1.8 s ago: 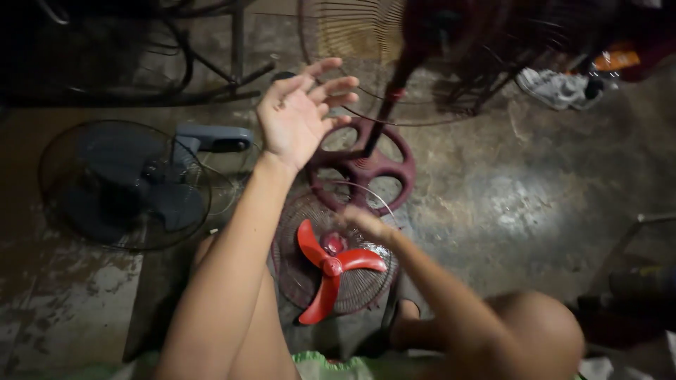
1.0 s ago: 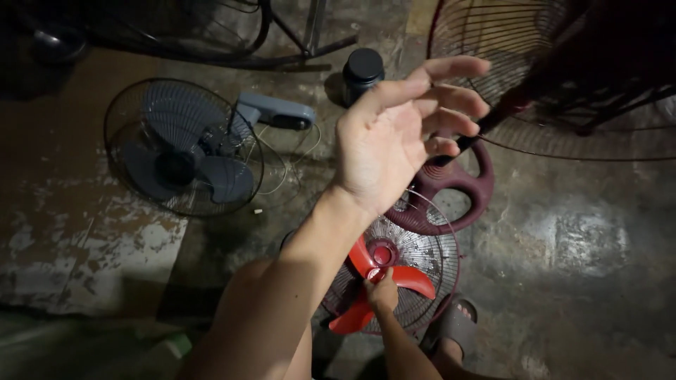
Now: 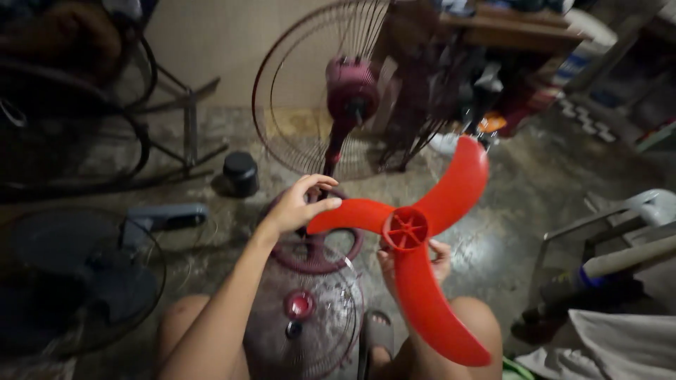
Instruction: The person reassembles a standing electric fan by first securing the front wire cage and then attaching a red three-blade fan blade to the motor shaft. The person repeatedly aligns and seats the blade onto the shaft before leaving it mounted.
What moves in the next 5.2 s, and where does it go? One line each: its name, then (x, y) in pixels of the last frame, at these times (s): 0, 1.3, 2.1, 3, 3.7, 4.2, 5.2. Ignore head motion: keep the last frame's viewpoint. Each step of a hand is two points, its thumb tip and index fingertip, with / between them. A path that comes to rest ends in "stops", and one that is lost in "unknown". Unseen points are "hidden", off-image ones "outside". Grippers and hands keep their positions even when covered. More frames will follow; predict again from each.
red three-blade fan propeller: (406, 229) (398, 169) (414, 186) (428, 160) (433, 163) (438, 170) (424, 171)
left hand: (336, 205)/(333, 184) (285, 146)/(313, 172) (314, 162)/(327, 190) (345, 136)/(339, 140) (360, 134)/(346, 142) (360, 133)/(350, 140) (355, 136)/(362, 142)
right hand: (423, 240)/(393, 235) (447, 153)/(413, 147) (457, 169)/(438, 159) (450, 160)/(432, 149) (455, 162)/(433, 147) (464, 167)/(432, 153) (446, 163)/(420, 151)

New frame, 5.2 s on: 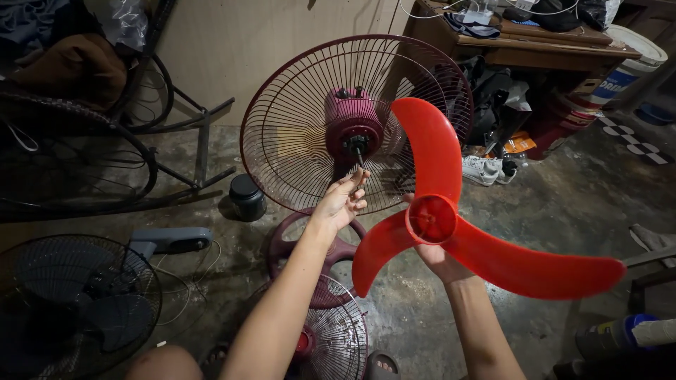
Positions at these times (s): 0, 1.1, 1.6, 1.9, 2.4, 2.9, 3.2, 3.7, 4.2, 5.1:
red three-blade fan propeller: (431, 220) (416, 205) (390, 197) (389, 203) (373, 207) (367, 185) (371, 180) (368, 174) (368, 159) (369, 179)
left hand: (356, 170)/(365, 175) (343, 170)/(353, 177) (229, 178)/(252, 170) (207, 173)/(222, 171) (221, 173)/(237, 167) (233, 174)/(249, 170) stops
right hand: (458, 211)/(429, 192) (407, 225)/(425, 186) (367, 213)/(401, 188) (365, 212)/(401, 195) (354, 214)/(383, 201) (350, 194)/(384, 185) (354, 188)/(389, 181) (352, 181)/(385, 172) (352, 164)/(384, 154) (352, 185)/(384, 177)

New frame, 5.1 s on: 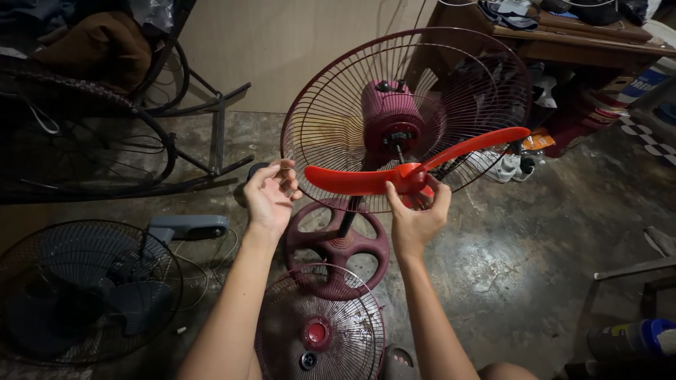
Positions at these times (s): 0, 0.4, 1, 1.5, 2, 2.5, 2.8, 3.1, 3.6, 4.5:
red three-blade fan propeller: (408, 177) (408, 179) (405, 177) (406, 173) (403, 156) (402, 160) (404, 171) (405, 176) (407, 174) (402, 163)
left hand: (273, 167)/(288, 165) (268, 163)/(297, 152) (245, 157)/(285, 143) (250, 158)/(286, 143) (250, 154)/(272, 150) (256, 155)/(275, 149) stops
right hand: (390, 183)/(423, 176) (390, 182)/(424, 175) (387, 181)/(421, 172) (388, 178)/(422, 169) (383, 158)/(417, 148) (382, 162)/(415, 151) (386, 174)/(421, 164) (388, 178)/(421, 170) (389, 177)/(422, 170) (385, 164)/(416, 154)

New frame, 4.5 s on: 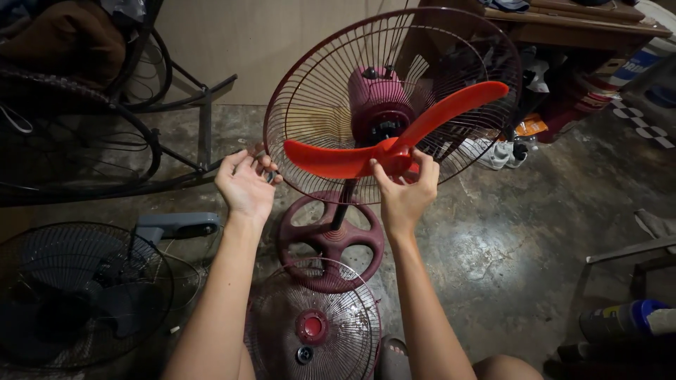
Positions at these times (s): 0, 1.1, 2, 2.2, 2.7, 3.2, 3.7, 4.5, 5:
red three-blade fan propeller: (393, 156) (392, 156) (390, 150) (390, 155) (428, 200) (443, 205) (426, 203) (437, 213) (469, 229)
left hand: (240, 152)/(261, 147) (238, 153)/(260, 146) (239, 150)/(262, 142) (239, 151)/(261, 143) (283, 151)/(279, 152) (364, 157)/(372, 160) (375, 160)/(384, 164) (375, 161)/(379, 165) (375, 160)/(380, 168)
right hand: (375, 158)/(407, 147) (377, 168)/(406, 144) (375, 160)/(404, 136) (373, 163)/(405, 141) (412, 205)/(446, 193) (430, 219)/(452, 199) (419, 218)/(435, 193) (435, 231)/(443, 199) (510, 226)/(464, 201)

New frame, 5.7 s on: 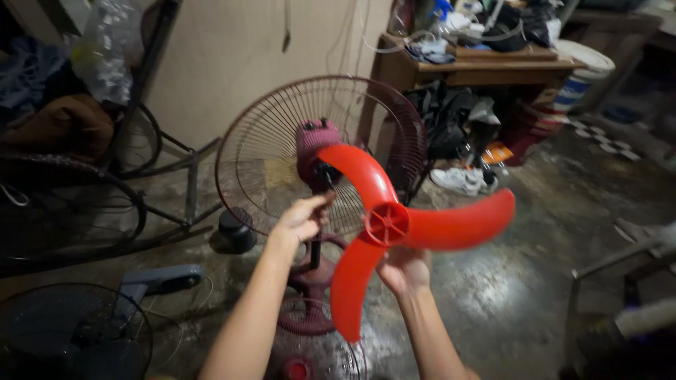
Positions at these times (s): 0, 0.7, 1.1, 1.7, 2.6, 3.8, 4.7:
red three-blade fan propeller: (387, 223) (414, 232) (412, 231) (372, 218) (343, 206) (335, 184) (339, 210)
left hand: (326, 196)/(333, 195) (330, 185)/(336, 190) (329, 186)/(335, 191) (285, 204)/(294, 204) (247, 202)/(245, 209) (251, 202)/(245, 200) (250, 201)/(247, 202)
right hand: (422, 225)/(387, 208) (458, 234)/(414, 215) (454, 233)/(417, 216) (363, 229)/(389, 210) (329, 222)/(357, 203) (324, 196)/(346, 174) (326, 222)/(352, 204)

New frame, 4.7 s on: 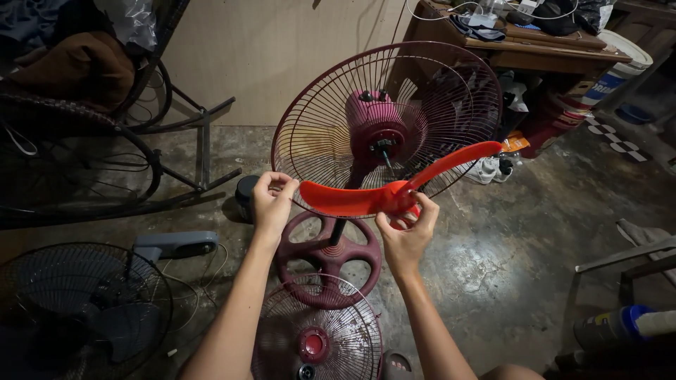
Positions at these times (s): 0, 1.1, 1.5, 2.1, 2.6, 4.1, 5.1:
red three-blade fan propeller: (397, 197) (395, 178) (391, 164) (393, 176) (391, 165) (389, 179) (445, 234)
left hand: (295, 180)/(290, 180) (296, 184)/(295, 182) (295, 183)/(291, 181) (292, 183)/(290, 181) (296, 183)/(288, 175) (288, 176)/(289, 167) (378, 177)/(384, 181)
right hand: (382, 209)/(413, 192) (380, 190)/(411, 171) (377, 176)/(405, 155) (376, 186)/(409, 172) (374, 171)/(407, 159) (376, 192)/(402, 173) (479, 249)/(454, 232)

